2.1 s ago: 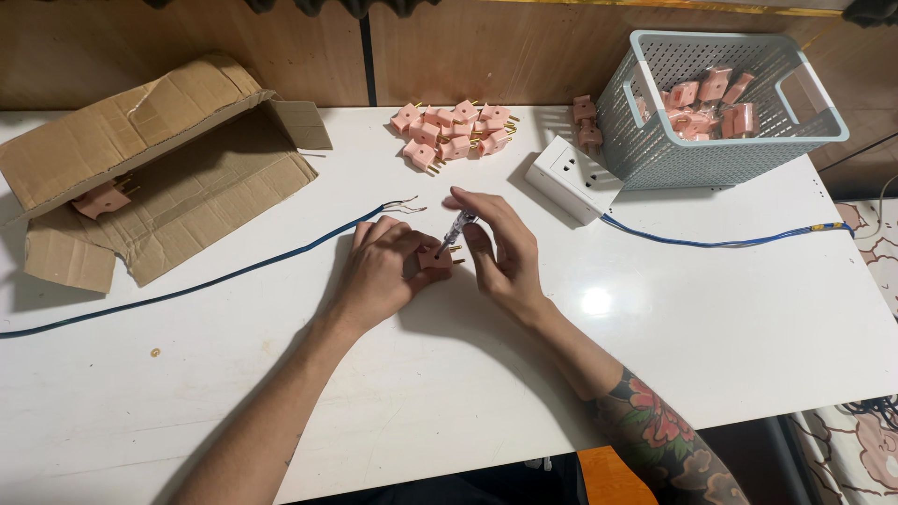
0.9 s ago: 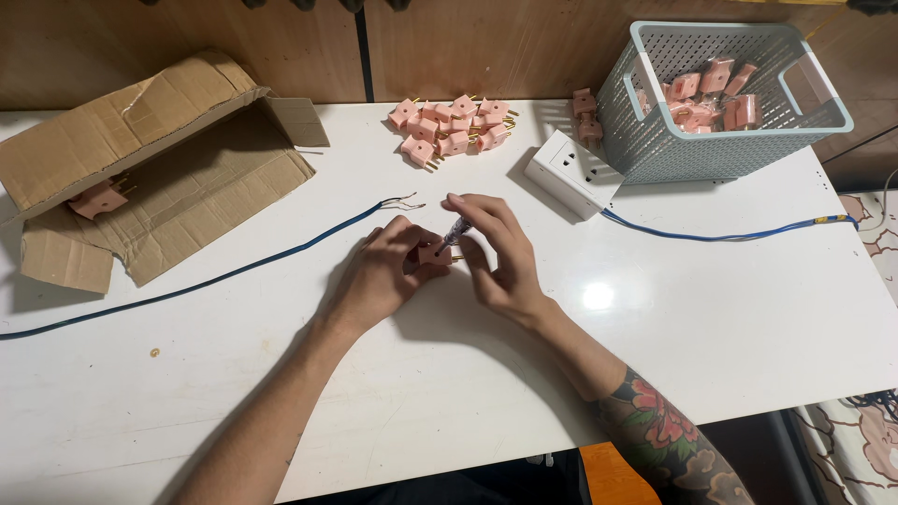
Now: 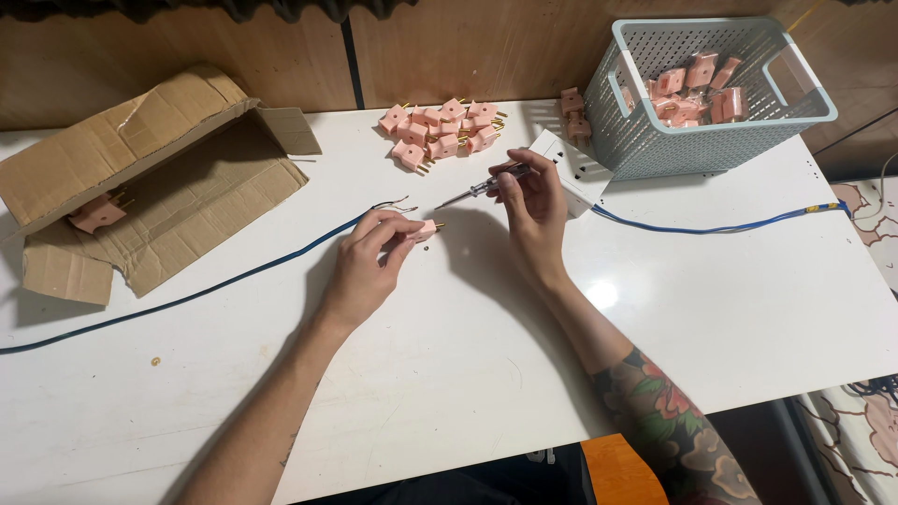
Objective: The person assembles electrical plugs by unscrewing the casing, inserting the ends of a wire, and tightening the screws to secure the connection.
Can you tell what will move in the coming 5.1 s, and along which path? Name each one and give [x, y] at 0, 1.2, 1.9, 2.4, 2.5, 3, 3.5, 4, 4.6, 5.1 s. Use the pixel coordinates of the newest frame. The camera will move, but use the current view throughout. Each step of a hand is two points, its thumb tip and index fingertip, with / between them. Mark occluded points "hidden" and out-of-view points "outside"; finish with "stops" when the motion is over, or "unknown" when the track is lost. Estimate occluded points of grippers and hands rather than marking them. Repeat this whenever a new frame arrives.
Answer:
clear-handled tester screwdriver: [481, 187] [454, 243] [459, 234] [479, 191] [476, 188] [483, 215] [418, 304] [441, 284] [497, 210] [488, 210]
pink plug base with brass pins: [424, 231] [385, 193] [385, 194] [431, 238] [437, 251] stops
pink plug cover: [422, 229] [382, 190] [382, 192] [430, 235] [436, 249] [437, 254] [433, 251] [433, 249] [434, 245] [418, 224]
brass plug pin: [439, 226] [393, 178] [394, 180] [448, 229] [454, 244] [452, 240] stops
left hand: [411, 242]/[420, 225] [381, 213]/[378, 205] [381, 212]/[380, 205] [414, 248]/[421, 234] [421, 259]/[431, 246] [445, 276]/[431, 231] [429, 277]/[430, 242] [437, 274]/[437, 241] [436, 263]/[431, 239] [416, 233]/[415, 213]
right hand: [505, 177]/[511, 154] [465, 242]/[463, 233] [472, 229]/[467, 223] [502, 191]/[491, 182] [497, 193]/[496, 178] [491, 211]/[487, 199] [418, 311]/[406, 305] [434, 293]/[423, 273] [513, 190]/[511, 183] [484, 207]/[482, 197]

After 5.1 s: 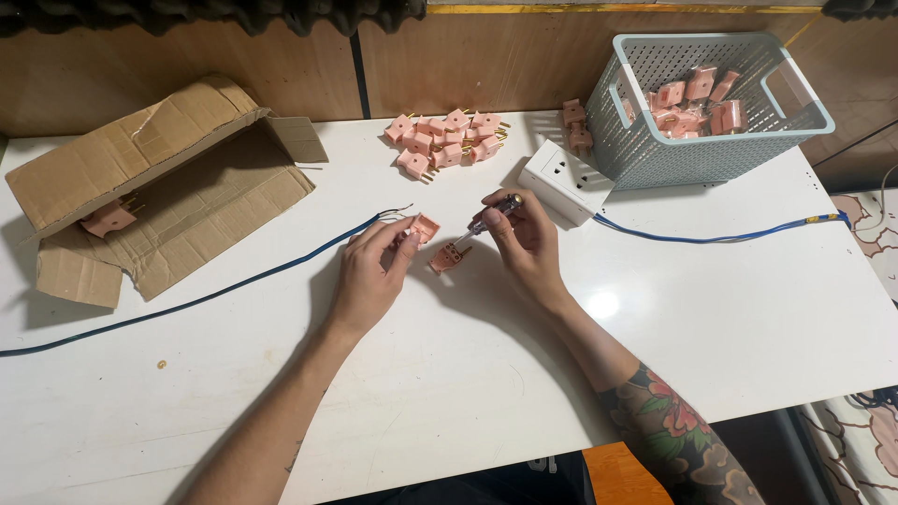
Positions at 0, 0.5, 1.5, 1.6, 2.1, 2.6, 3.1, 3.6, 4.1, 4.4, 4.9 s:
clear-handled tester screwdriver: [491, 216] [497, 211] [474, 243] [474, 244] [473, 247] stops
pink plug base with brass pins: [445, 258] [445, 258] [442, 280] stops
pink plug cover: [422, 229] [446, 216] [467, 215] stops
left hand: [419, 238]/[418, 218] [444, 224]/[441, 214] [463, 288]/[444, 273] [463, 289]/[444, 276] [465, 289]/[446, 273] [461, 289]/[448, 280] [462, 287]/[453, 277] [457, 287]/[450, 272] [452, 284]/[446, 269] stops
right hand: [487, 213]/[485, 203] [502, 209]/[504, 197] [470, 244]/[470, 222] [468, 247]/[469, 223] [465, 254]/[465, 229] [460, 261]/[461, 232] [474, 242]/[453, 222] [458, 257]/[452, 232] [462, 254]/[461, 225] [474, 245]/[460, 218] [473, 246]/[458, 216]

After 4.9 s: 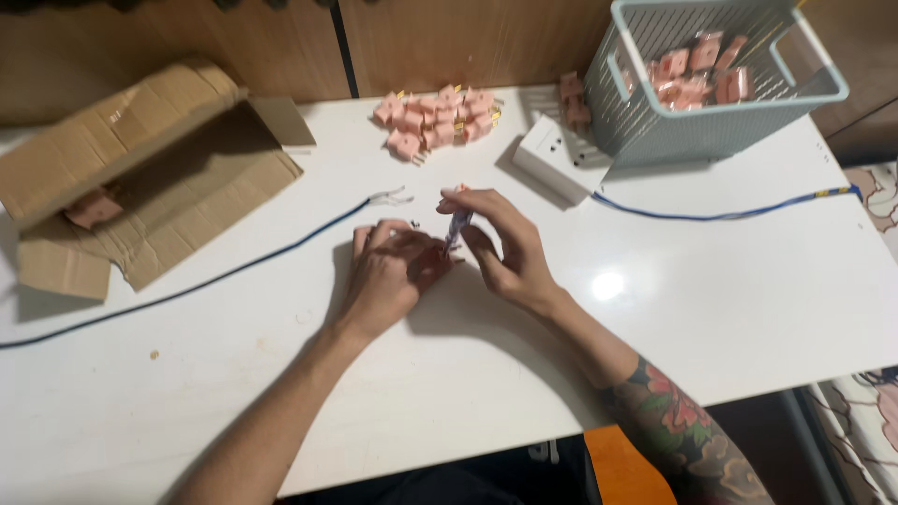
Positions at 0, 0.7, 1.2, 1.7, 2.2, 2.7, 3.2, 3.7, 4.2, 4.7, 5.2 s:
clear-handled tester screwdriver: [456, 229] [465, 220] [485, 200] [465, 215] [460, 220] stops
small pink cord clamp: hidden [430, 245] [399, 223] [399, 221] [399, 221] hidden hidden hidden hidden hidden hidden
left hand: [441, 269]/[437, 255] [443, 266]/[440, 248] [413, 233]/[398, 209] [437, 263]/[428, 253] [447, 266]/[433, 249] stops
right hand: [462, 227]/[445, 195] [470, 218]/[483, 173] [487, 190]/[506, 149] [462, 212]/[481, 176] [456, 218]/[468, 184] [450, 232]/[446, 203] [459, 220]/[451, 189] [464, 216]/[449, 184] [474, 210]/[456, 181] [468, 215]/[456, 183] [457, 222]/[456, 196]

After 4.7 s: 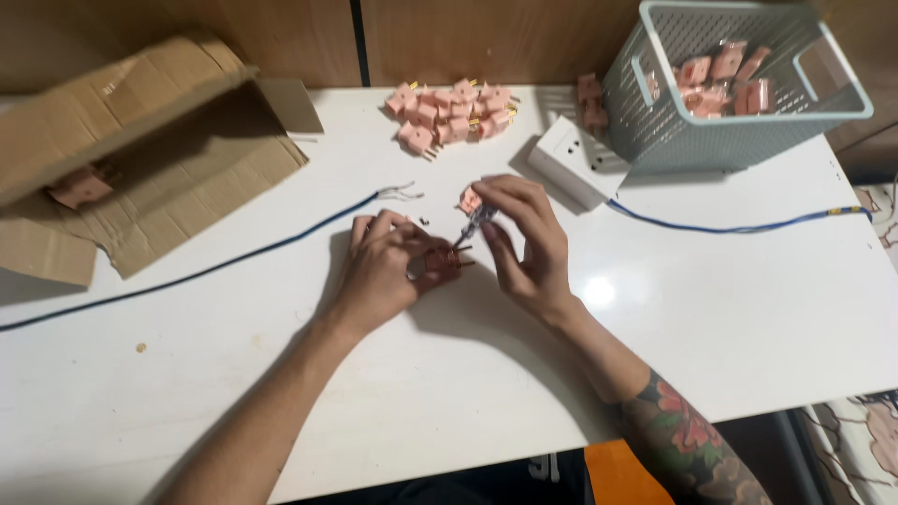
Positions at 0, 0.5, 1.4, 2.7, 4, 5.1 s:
clear-handled tester screwdriver: [474, 223] [473, 226] [473, 226] [471, 233] [474, 233] [493, 180]
left hand: [451, 278]/[446, 249] [455, 275]/[448, 249] [457, 273]/[448, 248] [446, 277]/[445, 249] [455, 276]/[443, 218] [391, 201]/[377, 201]
right hand: [488, 219]/[479, 184] [476, 225]/[477, 198] [485, 220]/[470, 189] [465, 232]/[469, 192] [489, 218]/[470, 186] [511, 192]/[513, 178]

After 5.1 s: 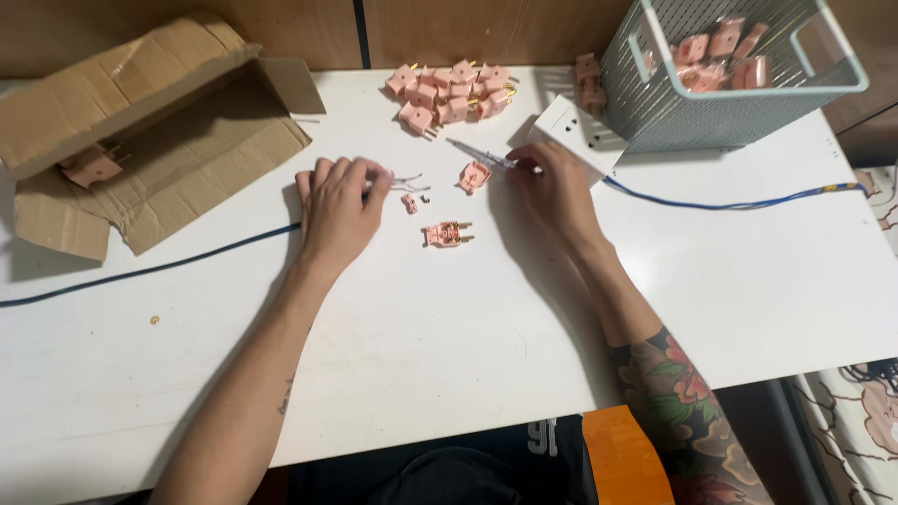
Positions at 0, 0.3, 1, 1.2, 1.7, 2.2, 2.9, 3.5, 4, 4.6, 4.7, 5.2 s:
dark blue cable with stripped ends: [212, 251] [199, 254] [225, 260] [226, 256] [221, 260] [223, 262] stops
brass plug pin: [462, 226] [462, 226] [459, 225] [460, 222] [454, 217] [447, 215] [446, 212] [445, 209] [458, 196] [458, 201] [456, 206] [449, 213]
left hand: [392, 179]/[378, 180] [386, 175]/[381, 183] [442, 252]/[418, 228] [442, 250]/[418, 229] [444, 260]/[416, 224] [438, 218]/[415, 217] [443, 222]/[409, 215] [438, 215]/[407, 214] [418, 192]/[416, 215] [434, 209]/[425, 220] stops
right hand: [509, 170]/[511, 157] [489, 188]/[485, 175] [460, 230]/[463, 220] [461, 226]/[463, 220] [463, 222]/[465, 214] [457, 221]/[458, 212] [448, 222]/[444, 210] [449, 217]/[446, 208] [459, 199]/[458, 192] [459, 203]/[457, 194] [459, 205]/[458, 199] [455, 215]/[452, 209]

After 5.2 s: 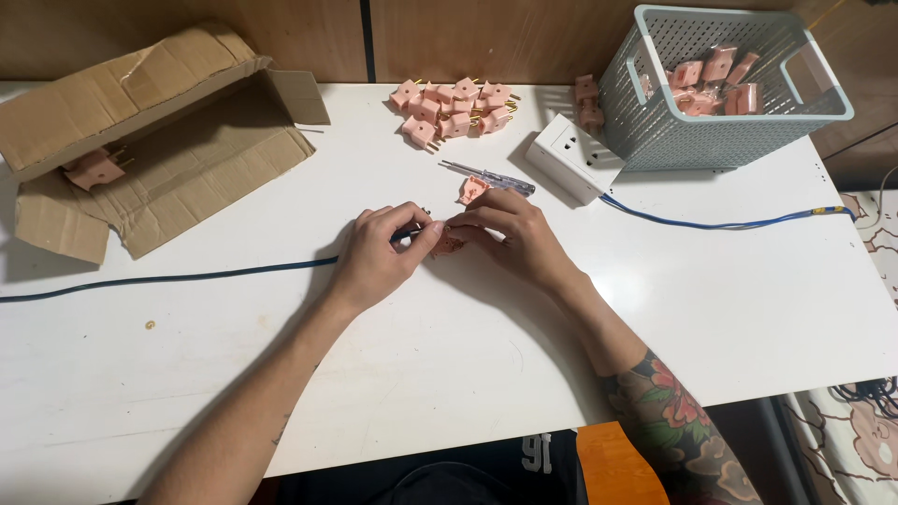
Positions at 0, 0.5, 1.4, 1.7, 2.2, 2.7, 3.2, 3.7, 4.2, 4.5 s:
clear-handled tester screwdriver: [488, 177] [488, 177] [488, 177] [488, 177] [496, 166] [489, 200] [487, 205] [476, 210] stops
left hand: [437, 225]/[430, 239] [449, 265]/[442, 225] [441, 250]/[443, 244] [441, 250]/[440, 249] [441, 251]/[442, 247] [439, 252]/[436, 249] [441, 253]/[434, 249] [444, 254]/[441, 246] [441, 257]/[438, 248] [443, 257]/[447, 244]
right hand: [456, 230]/[453, 224] [457, 235]/[457, 226] [469, 235]/[461, 231] [472, 232]/[464, 226] [512, 179]/[518, 167] [509, 187]/[495, 171] [507, 196]/[488, 181] [493, 205]/[491, 163] [492, 208]/[473, 176] [487, 209]/[473, 172]

